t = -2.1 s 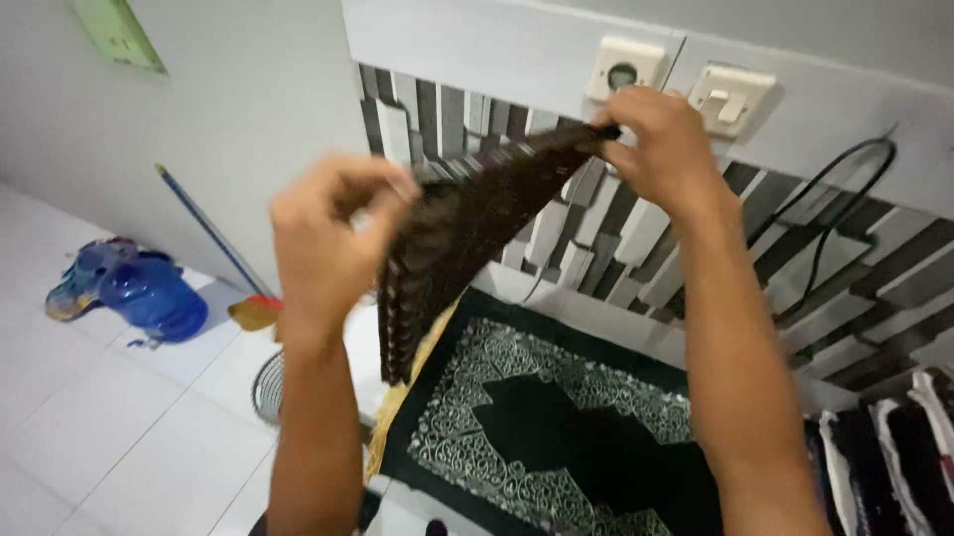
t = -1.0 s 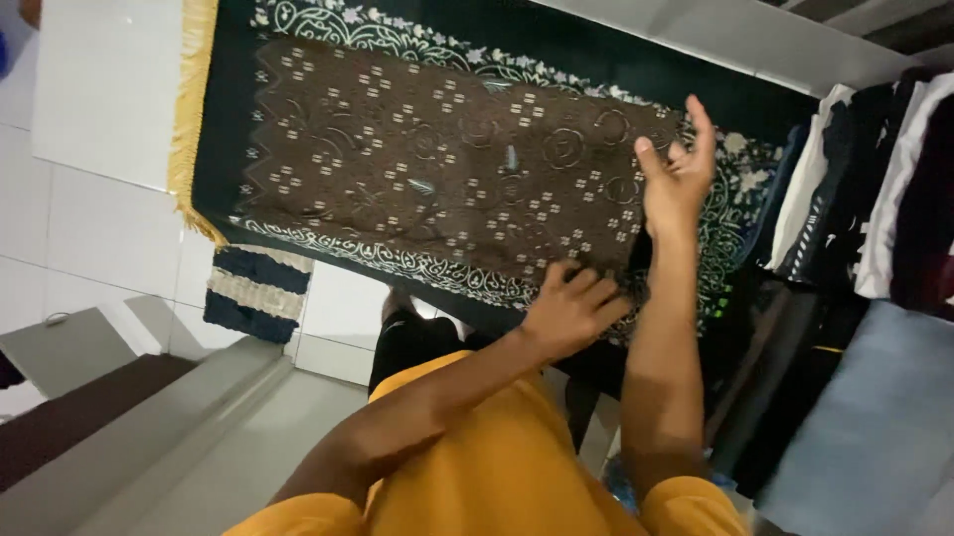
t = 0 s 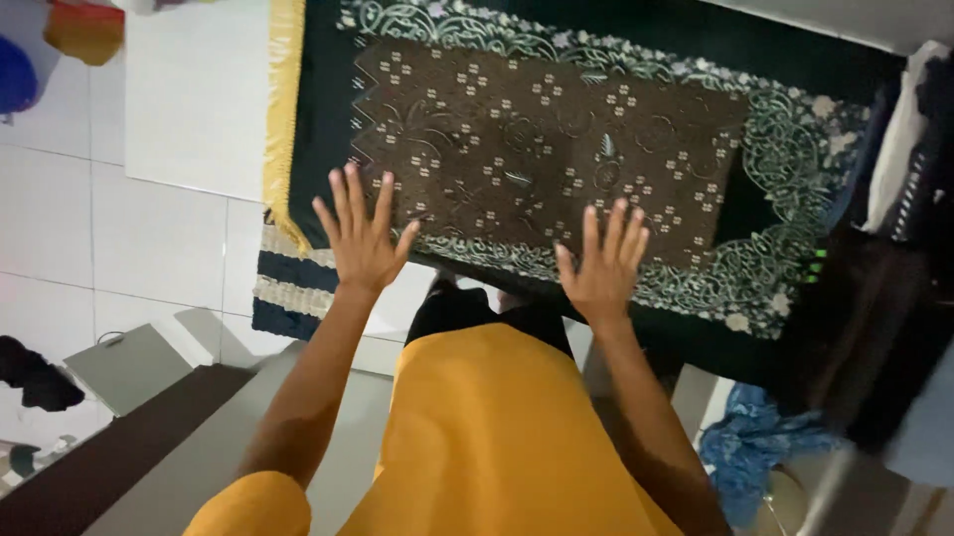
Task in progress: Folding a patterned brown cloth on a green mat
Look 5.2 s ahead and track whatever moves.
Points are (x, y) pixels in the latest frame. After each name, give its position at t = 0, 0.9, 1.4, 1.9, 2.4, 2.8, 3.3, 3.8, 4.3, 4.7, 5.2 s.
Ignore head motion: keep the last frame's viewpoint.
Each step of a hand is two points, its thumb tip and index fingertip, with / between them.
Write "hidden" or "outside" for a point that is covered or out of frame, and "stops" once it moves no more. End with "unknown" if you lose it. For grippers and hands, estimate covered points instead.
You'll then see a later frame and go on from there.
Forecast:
brown patterned cloth: (544, 152) (544, 152) (544, 152) (544, 152) (544, 152) (544, 152) (544, 152) (544, 152) (544, 152) (547, 145) (567, 115)
left hand: (418, 219)/(389, 174) (416, 168)/(374, 121) (410, 126)/(372, 71) (432, 136)/(415, 83) (502, 217)/(499, 168) (409, 226)/(368, 190) (492, 254)/(463, 206) (487, 219)/(447, 178) (406, 201)/(356, 170) (438, 57)/(443, 15) (417, 18)/(408, 12)
right hand: (562, 247)/(593, 206) (512, 193)/(549, 162) (626, 141)/(670, 112) (608, 147)/(639, 108) (552, 215)/(576, 175) (648, 252)/(694, 225) (569, 259)/(590, 217) (558, 222)/(573, 179) (683, 226)/(733, 203) (689, 127)/(699, 71) (760, 91)/(750, 77)

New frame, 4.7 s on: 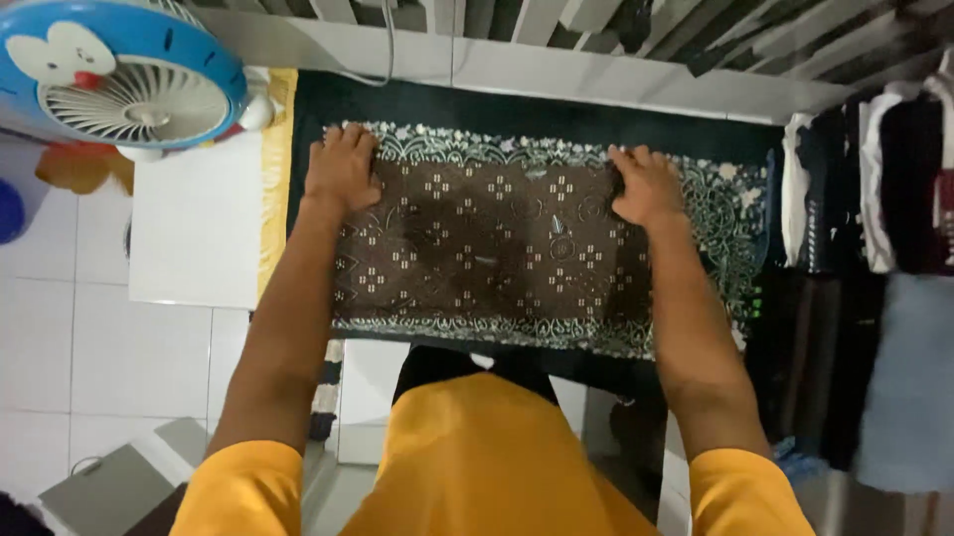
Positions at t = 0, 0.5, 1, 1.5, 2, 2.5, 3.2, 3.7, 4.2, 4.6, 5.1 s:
brown patterned cloth: (489, 241) (499, 218) (521, 162) (479, 251) (492, 257) (492, 257) (492, 257) (492, 257) (470, 268) (454, 283) (463, 292)
left hand: (375, 182)/(373, 147) (347, 159)/(339, 153) (280, 223)/(282, 206) (324, 336)/(326, 332) (436, 272)/(418, 237) (477, 234)/(464, 196) (465, 217)/(451, 180) (343, 256)/(297, 229) (320, 322)/(284, 311) (299, 331)/(282, 320) (332, 342)/(320, 286)
right hand: (615, 202)/(611, 154) (665, 167)/(654, 155) (746, 238)/(749, 228) (635, 323)/(633, 319) (571, 278)/(595, 248) (500, 232)/(505, 200) (489, 234)/(491, 196) (537, 231)/(567, 195) (377, 290)/(393, 253) (367, 219)/(384, 188) (412, 342)/(418, 314)

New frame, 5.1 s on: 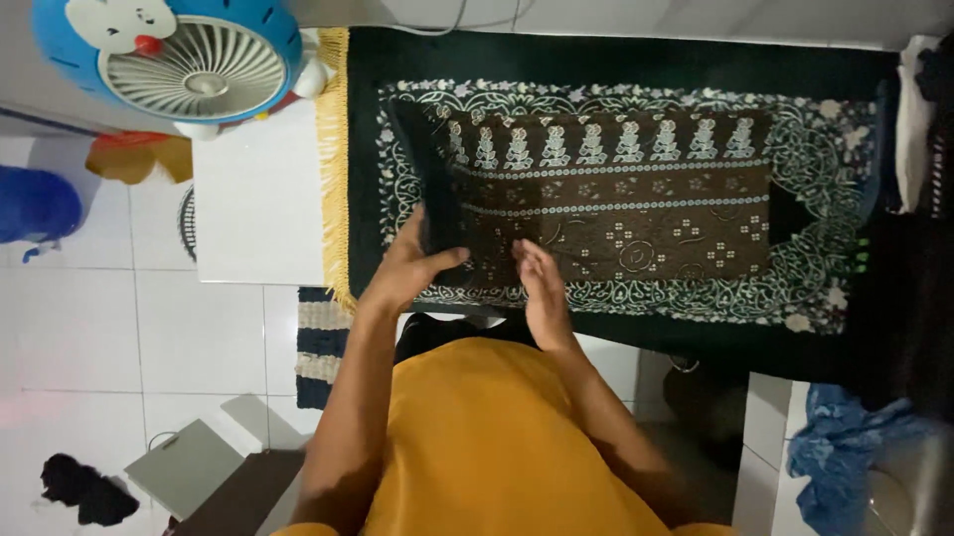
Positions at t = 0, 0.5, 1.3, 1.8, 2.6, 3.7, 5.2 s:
brown patterned cloth: (596, 197) (631, 189) (641, 175) (640, 172) (643, 182) (600, 182) (638, 179)
left hand: (466, 256)/(448, 203) (591, 277)/(594, 221) (576, 174)/(551, 131) (571, 146)/(542, 110) (572, 156)/(559, 116) (378, 179)/(400, 148) (583, 174)/(561, 132)
right hand: (526, 263)/(525, 238) (596, 203)/(597, 197) (631, 191)/(638, 177) (626, 189)/(638, 166) (628, 203)/(637, 184) (754, 195)/(787, 186) (610, 174)/(623, 152)

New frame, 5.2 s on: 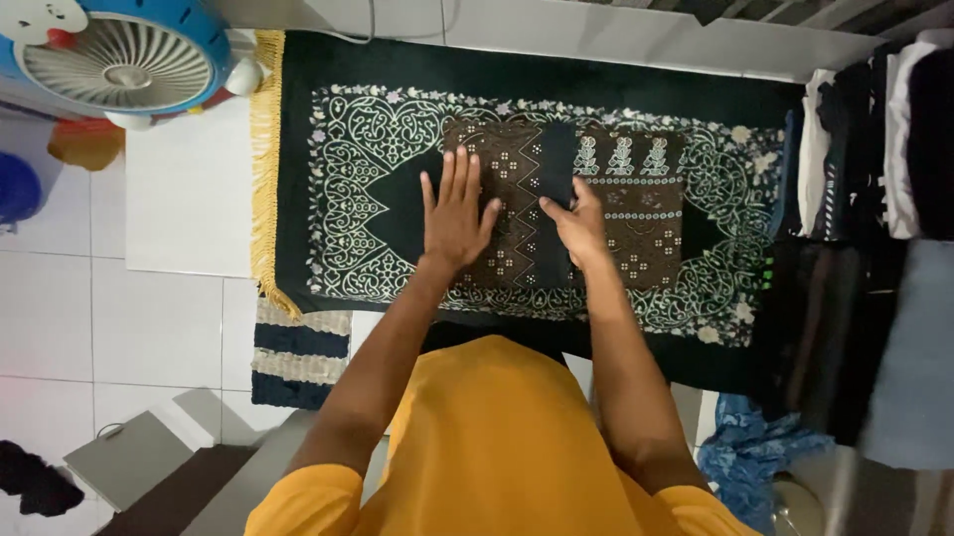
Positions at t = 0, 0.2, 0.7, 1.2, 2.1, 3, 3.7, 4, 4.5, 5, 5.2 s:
brown patterned cloth: (563, 205) (563, 205) (575, 221) (569, 218) (568, 228) (591, 237) (678, 234) (689, 244) (594, 248) (556, 236) (561, 223)
left hand: (497, 200)/(476, 156) (497, 190)/(475, 144) (492, 172)/(484, 136) (495, 146)/(483, 144) (456, 207)/(432, 189) (518, 265)/(496, 211) (736, 281)/(706, 227) (685, 270)/(669, 219) (480, 242)/(474, 228) (456, 176)/(439, 186) (452, 165)/(446, 181)
right hand: (537, 198)/(553, 176) (550, 202)/(573, 183) (529, 176)/(531, 139) (535, 149)/(536, 143) (510, 194)/(530, 155) (520, 200)/(540, 161) (726, 250)/(731, 217) (736, 228)/(721, 218) (619, 253)/(618, 223) (528, 240)/(546, 222) (532, 235)/(545, 214)

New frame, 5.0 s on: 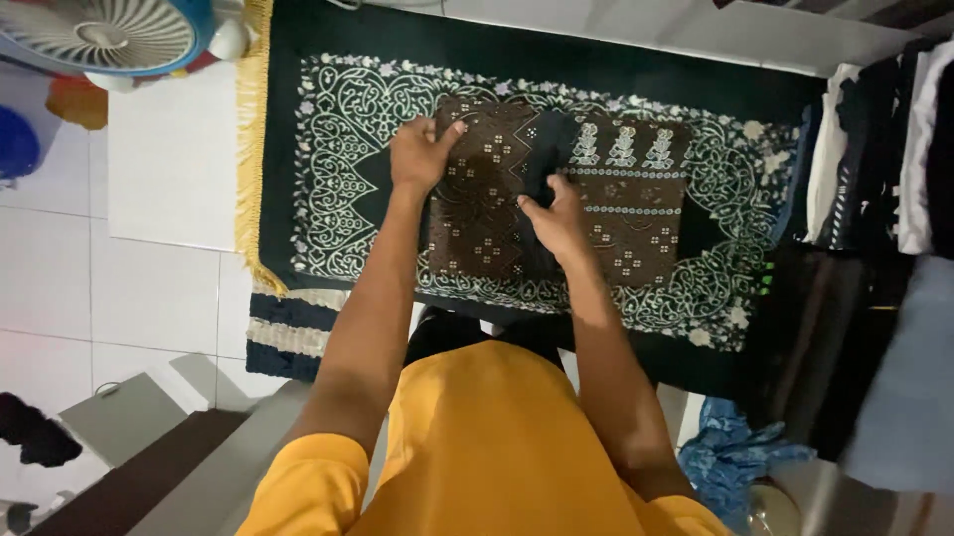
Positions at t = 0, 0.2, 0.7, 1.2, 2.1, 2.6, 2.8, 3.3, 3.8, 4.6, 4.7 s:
brown patterned cloth: (558, 194) (564, 180) (570, 180) (556, 169) (576, 170) (583, 172) (582, 172) (557, 169) (553, 165) (565, 161) (565, 160)
left hand: (456, 125)/(439, 136) (453, 113)/(447, 130) (473, 122)/(460, 131) (451, 162)/(441, 154) (451, 154)/(451, 158) (469, 102)/(457, 102) (468, 102)/(457, 105) (458, 167)/(444, 144) (440, 143)/(438, 144) (454, 94)/(440, 92) (456, 94)/(445, 95)
right hand: (527, 195)/(548, 179) (532, 191)/(547, 170) (526, 187)/(540, 173) (519, 192)/(535, 169) (539, 196)/(557, 175) (549, 194)/(563, 179) (541, 195)/(556, 178) (485, 163)/(507, 123) (519, 148)/(557, 126) (520, 155)/(541, 141) (523, 151)/(536, 148)

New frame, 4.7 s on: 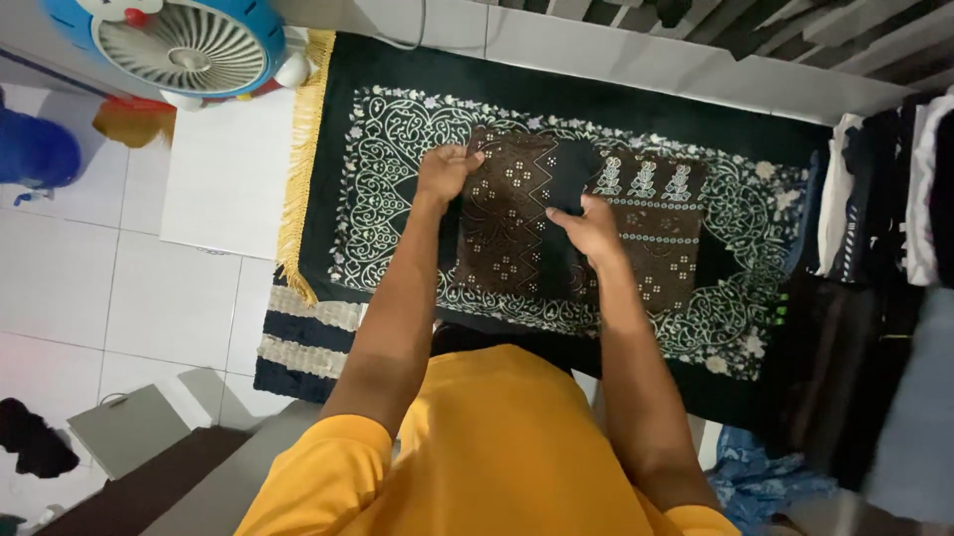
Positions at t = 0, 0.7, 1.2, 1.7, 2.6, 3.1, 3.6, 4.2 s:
brown patterned cloth: (581, 220) (591, 219) (589, 217) (590, 222) (588, 240) (646, 256) (654, 245) (654, 245)
left hand: (482, 157)/(471, 157) (493, 130)/(492, 130) (493, 218)/(469, 216) (483, 256)/(463, 249) (529, 244)/(506, 195) (631, 285)/(647, 251) (646, 286)/(654, 242) (656, 263)/(660, 215)
right hand: (545, 212)/(556, 209) (555, 224)/(578, 208) (561, 227)/(584, 213) (577, 226)/(606, 202) (525, 228)/(537, 199) (682, 264)/(694, 244) (689, 257)/(709, 231) (702, 255)/(724, 231)

